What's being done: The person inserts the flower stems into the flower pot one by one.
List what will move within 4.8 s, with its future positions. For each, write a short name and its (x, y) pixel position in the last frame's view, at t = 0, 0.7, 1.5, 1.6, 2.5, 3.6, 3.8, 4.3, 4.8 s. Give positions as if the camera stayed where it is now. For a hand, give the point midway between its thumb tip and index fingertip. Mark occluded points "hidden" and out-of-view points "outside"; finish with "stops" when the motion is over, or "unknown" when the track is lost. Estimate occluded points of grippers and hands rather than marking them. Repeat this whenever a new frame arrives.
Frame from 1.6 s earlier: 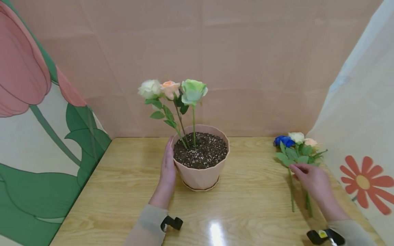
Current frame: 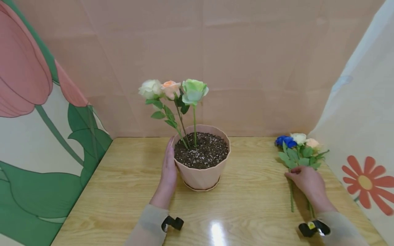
blue rose: (286, 149) (279, 146) (276, 126) (278, 122) (260, 81) (232, 78) (222, 83) (217, 90) (212, 94)
right hand: (297, 174) (295, 169) (285, 152) (284, 150) (258, 118) (226, 111) (221, 113) (217, 118) (215, 121)

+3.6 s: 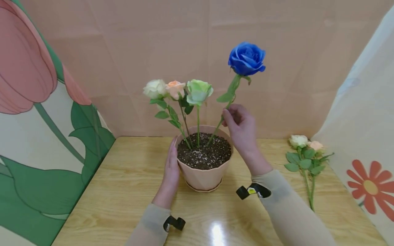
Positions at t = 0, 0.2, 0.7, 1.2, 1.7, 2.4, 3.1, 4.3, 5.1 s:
blue rose: (238, 79) (227, 83) (221, 91) (216, 95) (218, 99) (214, 103) (217, 104) (213, 105) (213, 105)
right hand: (230, 112) (225, 114) (221, 119) (219, 122) (216, 125) (212, 130) (212, 129) (219, 125) (265, 136)

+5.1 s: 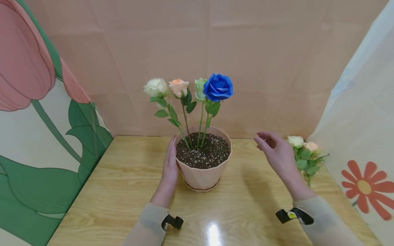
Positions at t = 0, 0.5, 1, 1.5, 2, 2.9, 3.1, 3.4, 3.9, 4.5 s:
cream white rose: (299, 154) (299, 154) (299, 154) (299, 154) (299, 154) (284, 150) (286, 145) (284, 130) (284, 96) (274, 66)
right hand: (264, 136) (287, 144) (303, 155) (312, 167) (309, 170) (303, 170) (300, 165) (293, 154) (279, 130) (260, 109)

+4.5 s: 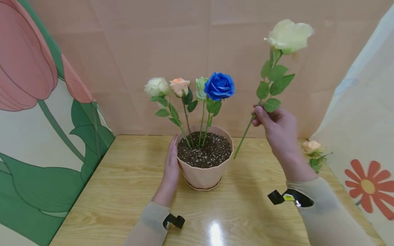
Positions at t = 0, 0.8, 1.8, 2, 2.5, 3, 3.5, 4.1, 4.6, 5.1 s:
cream white rose: (276, 64) (267, 55) (237, 82) (236, 85) (235, 89) (234, 93) (234, 93) (242, 95) (235, 92) (232, 91)
right hand: (262, 108) (247, 100) (229, 119) (227, 121) (226, 123) (225, 126) (224, 128) (228, 125) (226, 125) (223, 125)

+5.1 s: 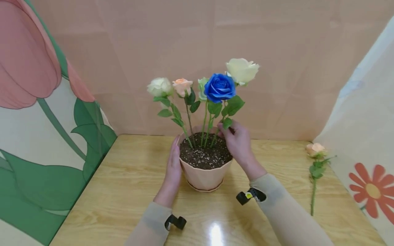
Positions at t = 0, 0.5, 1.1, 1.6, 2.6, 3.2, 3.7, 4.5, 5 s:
right hand: (225, 126) (225, 124) (231, 125) (248, 131) (319, 157) (328, 169) (328, 177) (320, 182) (319, 184)

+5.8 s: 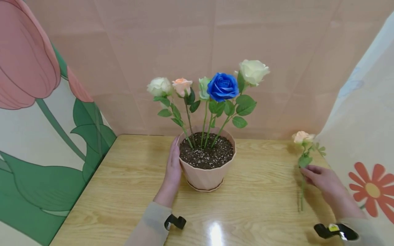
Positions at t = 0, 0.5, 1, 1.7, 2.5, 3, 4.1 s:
peach rose: (305, 152) (307, 126) (314, 98) (276, 87) (249, 94) (242, 100) hidden
right hand: (310, 169) (298, 152) (289, 130) (251, 117) (235, 123) (229, 129) unknown

